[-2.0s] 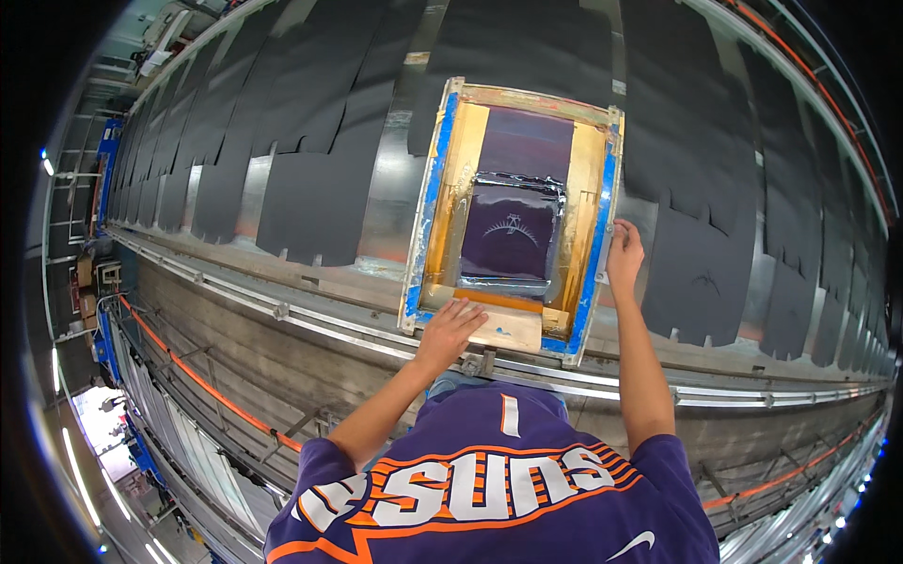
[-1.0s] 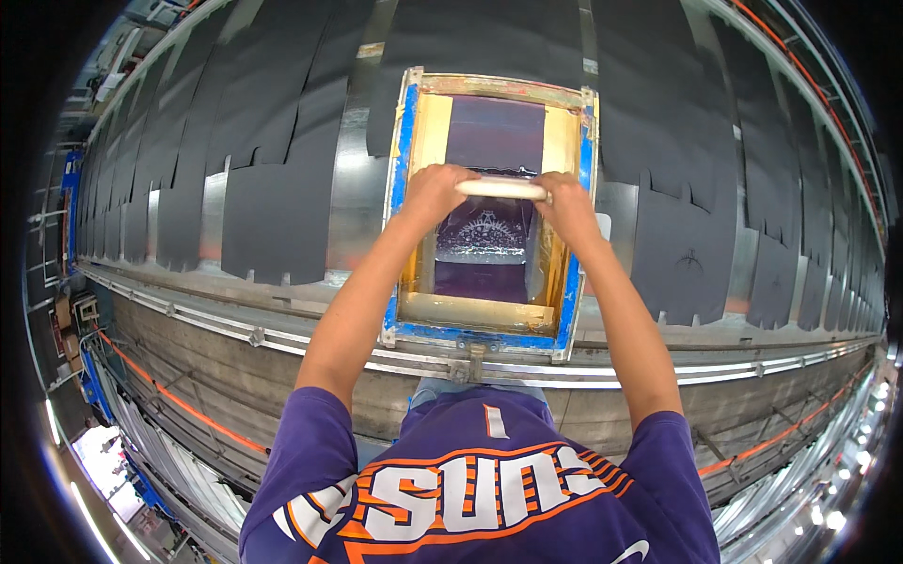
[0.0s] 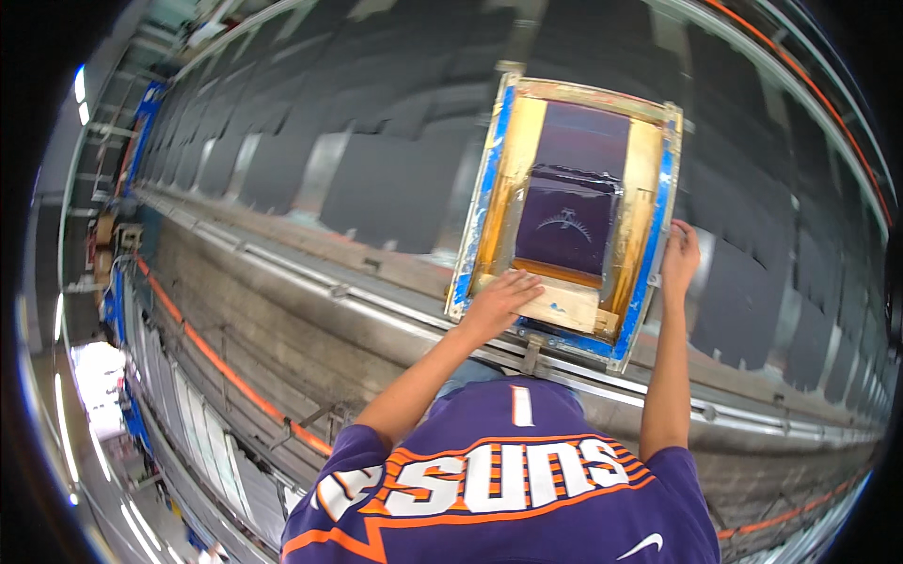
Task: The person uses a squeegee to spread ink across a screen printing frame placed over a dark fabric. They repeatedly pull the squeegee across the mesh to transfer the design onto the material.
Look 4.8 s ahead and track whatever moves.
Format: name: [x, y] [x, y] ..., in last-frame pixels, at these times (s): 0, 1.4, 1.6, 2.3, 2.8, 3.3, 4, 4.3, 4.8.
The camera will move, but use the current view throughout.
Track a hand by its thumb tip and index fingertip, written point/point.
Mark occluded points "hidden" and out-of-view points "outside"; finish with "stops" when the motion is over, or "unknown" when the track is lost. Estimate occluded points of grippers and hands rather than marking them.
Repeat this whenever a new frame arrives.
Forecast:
wooden screen printing frame with blue tape: [570, 214] [407, 181] [407, 181] [407, 181] [388, 172] [298, 163] stops
wooden squeegee: [556, 302] [399, 218] [400, 213] [407, 174] [369, 247] [277, 223] [292, 151] [278, 207] [283, 201]
left hand: [509, 306]/[538, 282] [372, 216]/[388, 203] [374, 212]/[389, 197] [378, 185]/[393, 170] [344, 252]/[357, 230] [262, 235]/[270, 215] [277, 162]/[288, 150] [268, 206]/[276, 194] [271, 204]/[279, 191]
right hand: [668, 223]/[666, 220] [428, 235]/[427, 216] [426, 224]/[424, 204] [487, 198]/[501, 190] [465, 158]/[471, 158] [342, 160]/[348, 159] [301, 161]/[305, 146] [291, 216]/[290, 201] [294, 213]/[296, 197]

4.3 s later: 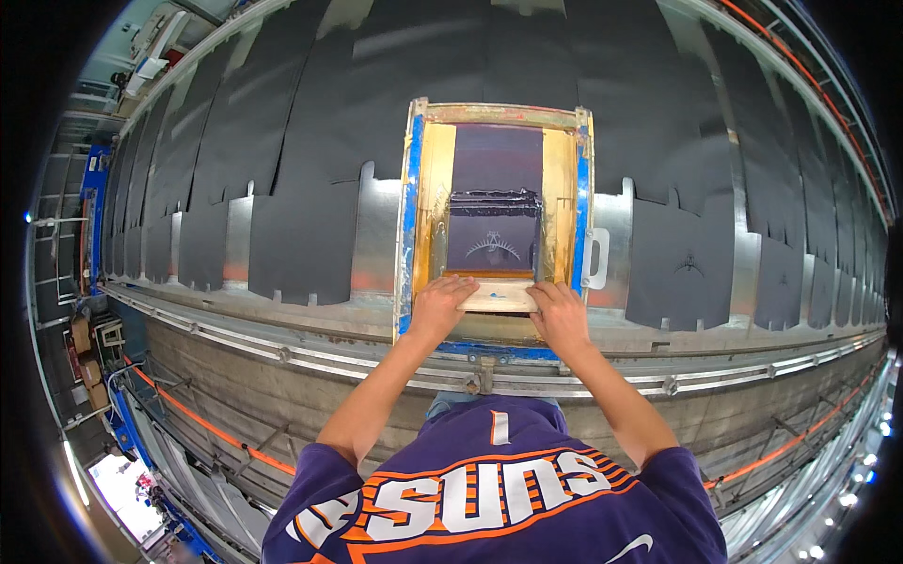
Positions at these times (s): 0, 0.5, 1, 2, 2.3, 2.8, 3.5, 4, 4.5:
wooden screen printing frame with blue tape: [495, 227] [495, 227] [488, 228] [314, 224] [308, 226] [308, 226] [308, 226] [315, 223] [212, 230]
wooden squeegee: [495, 295] [496, 284] [491, 223] [320, 320] [314, 274] [314, 278] [311, 282] [309, 269] [218, 302]
left hand: [455, 293]/[475, 275] [459, 289]/[477, 269] [453, 244]/[468, 218] [300, 332]/[305, 310] [291, 284]/[298, 266] [291, 281]/[300, 266] [288, 286]/[297, 267] [288, 291]/[293, 267] [208, 319]/[208, 297]
right hand: [535, 306]/[531, 285] [533, 300]/[532, 278] [593, 221]/[593, 216] [403, 213]/[408, 210] [379, 220]/[386, 203] [344, 288]/[337, 269] [335, 291]/[341, 265] [390, 203]/[396, 199] [253, 220]/[257, 217]

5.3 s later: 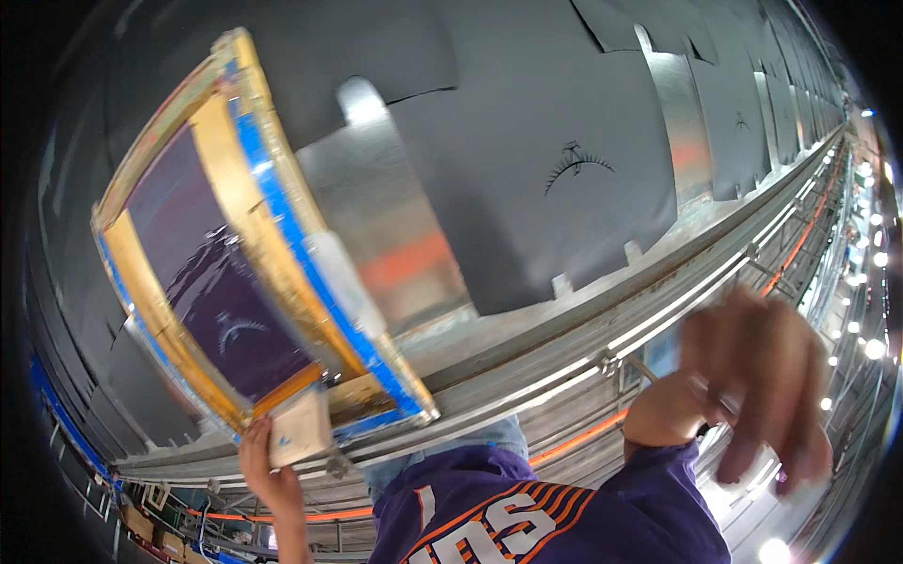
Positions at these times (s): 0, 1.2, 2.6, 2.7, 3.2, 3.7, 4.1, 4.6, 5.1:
wooden screen printing frame with blue tape: [233, 275] [184, 312] [221, 298] [218, 296] [212, 311] stops
wooden squeegee: [296, 423] [263, 464] [247, 437] [249, 429] [242, 410] [244, 389] [188, 308] [181, 283] [227, 334]
left hand: [280, 448]/[271, 415] [266, 483]/[237, 456] [201, 420]/[230, 416] [202, 401]/[238, 405] [203, 384]/[233, 386] [228, 409]/[214, 383] [184, 346]/[172, 314] [172, 330]/[163, 298] [209, 370]/[201, 341]
right hand: [772, 432]/[761, 423] [853, 312]/[846, 326] [343, 201]/[332, 185] [342, 197]/[335, 185] [310, 242]/[299, 193] [303, 389]/[263, 369] [250, 303]/[210, 275] [238, 278]/[206, 251] [339, 276]/[357, 226]

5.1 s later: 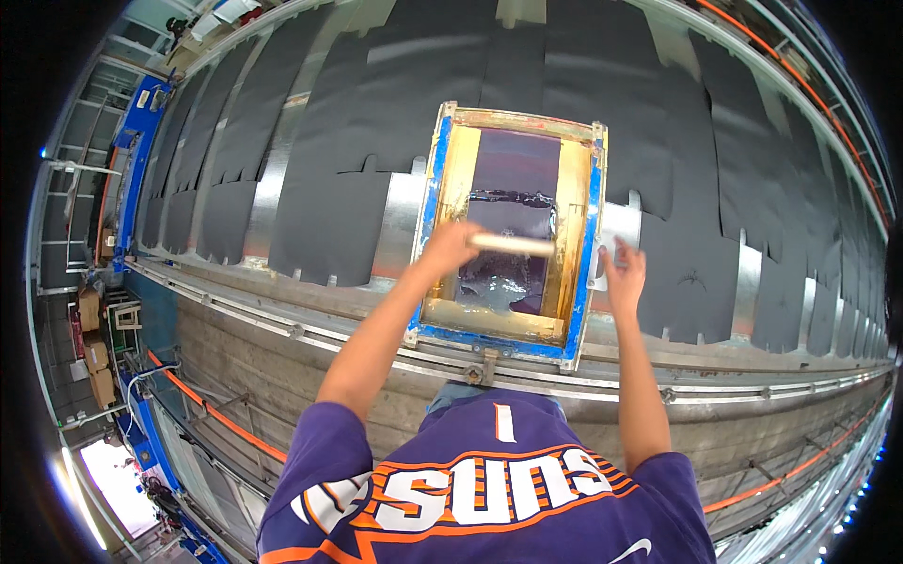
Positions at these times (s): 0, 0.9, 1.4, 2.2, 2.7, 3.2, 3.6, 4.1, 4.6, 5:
wooden screen printing frame with blue tape: [509, 233] [358, 210] [356, 216] [375, 223] [375, 223] [388, 229] [314, 211] [278, 212] stops
wooden squeegee: [509, 245] [351, 278] [346, 291] [374, 262] [369, 282] [380, 236] [308, 276] [265, 270] [276, 203] [271, 250]
left hand: [473, 253]/[485, 237] [328, 286]/[337, 263] [327, 294]/[337, 278] [355, 264]/[365, 254] [348, 281]/[359, 269] [359, 253]/[368, 232] [291, 286]/[298, 267] [252, 274]/[257, 261] [266, 208]/[271, 201] [258, 249]/[263, 241]
right hand: [588, 260]/[600, 249] [442, 207]/[449, 205] [438, 211]/[447, 206] [402, 273]/[392, 251] [394, 299]/[391, 279] [454, 227]/[460, 226] [370, 208]/[376, 207] [319, 211]/[324, 210] [283, 210]/[285, 195] [286, 261]/[283, 246]

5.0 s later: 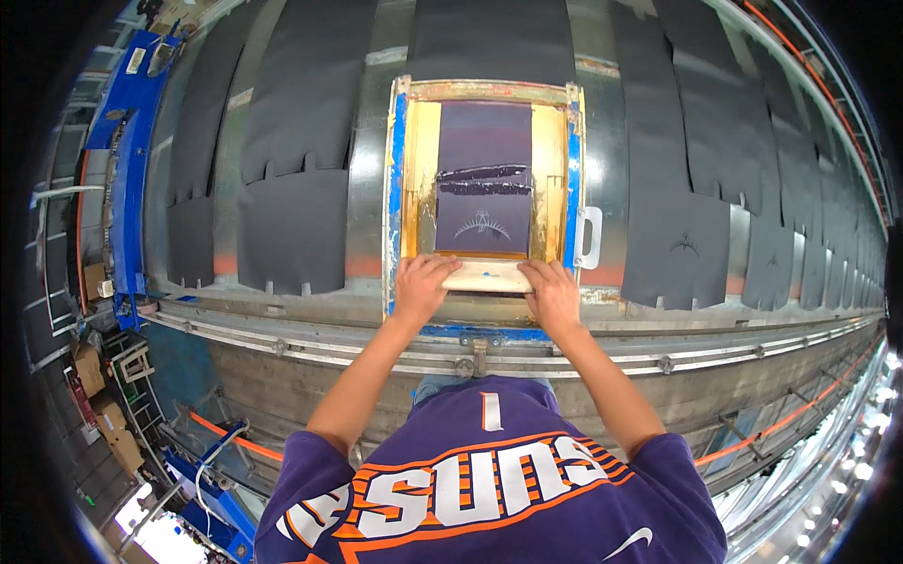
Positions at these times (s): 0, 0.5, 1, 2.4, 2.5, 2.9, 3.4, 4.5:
wooden screen printing frame with blue tape: [484, 207] [484, 207] [483, 207] [287, 217] [287, 217] [287, 217] [287, 217] [200, 222]
wooden squeegee: [485, 275] [488, 277] [488, 201] [294, 203] [299, 196] [299, 247] [308, 279] [209, 289]
left hand: [442, 277]/[459, 261] [445, 284]/[463, 267] [451, 220]/[462, 196] [279, 212]/[284, 198] [276, 209]/[282, 192] [276, 258]/[282, 241] [284, 285]/[292, 267] [198, 301]/[198, 283]
right hand: [532, 289]/[522, 265] [535, 294]/[526, 269] [589, 204]/[591, 195] [312, 215]/[313, 180] [329, 208]/[329, 184] [333, 259]/[322, 239] [335, 292]/[333, 267] [243, 207]/[248, 204]

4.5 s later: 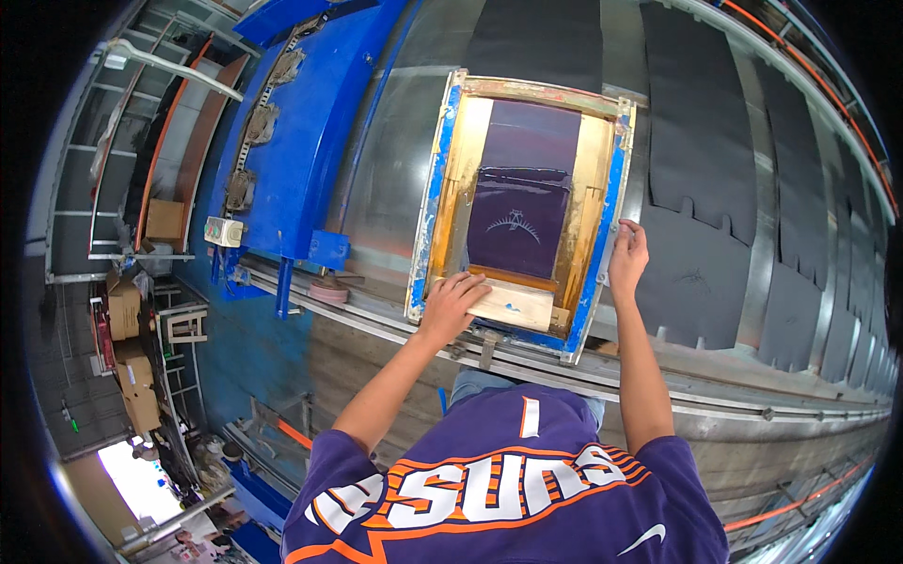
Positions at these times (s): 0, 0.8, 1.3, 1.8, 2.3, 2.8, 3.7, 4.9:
wooden screen printing frame with blue tape: [522, 207] [508, 217] [508, 217] [508, 217] [507, 212] [515, 197] [283, 258] [222, 375]
wooden squeegee: [509, 302] [513, 193] [511, 210] [497, 274] [499, 244] [449, 238] [237, 342] [238, 418]
left hand: [468, 310]/[491, 287] [478, 195]/[494, 184] [475, 210]/[490, 198] [457, 276]/[478, 260] [462, 260]/[483, 236] [436, 259]/[427, 247] [235, 360]/[247, 339] [241, 425]/[247, 423]
right hand: [625, 226]/[622, 223] [548, 212]/[549, 192] [552, 228]/[548, 205] [529, 298]/[536, 273] [604, 219]/[603, 217] [621, 227]/[620, 217] [334, 212]/[336, 189] [200, 324]/[207, 326]

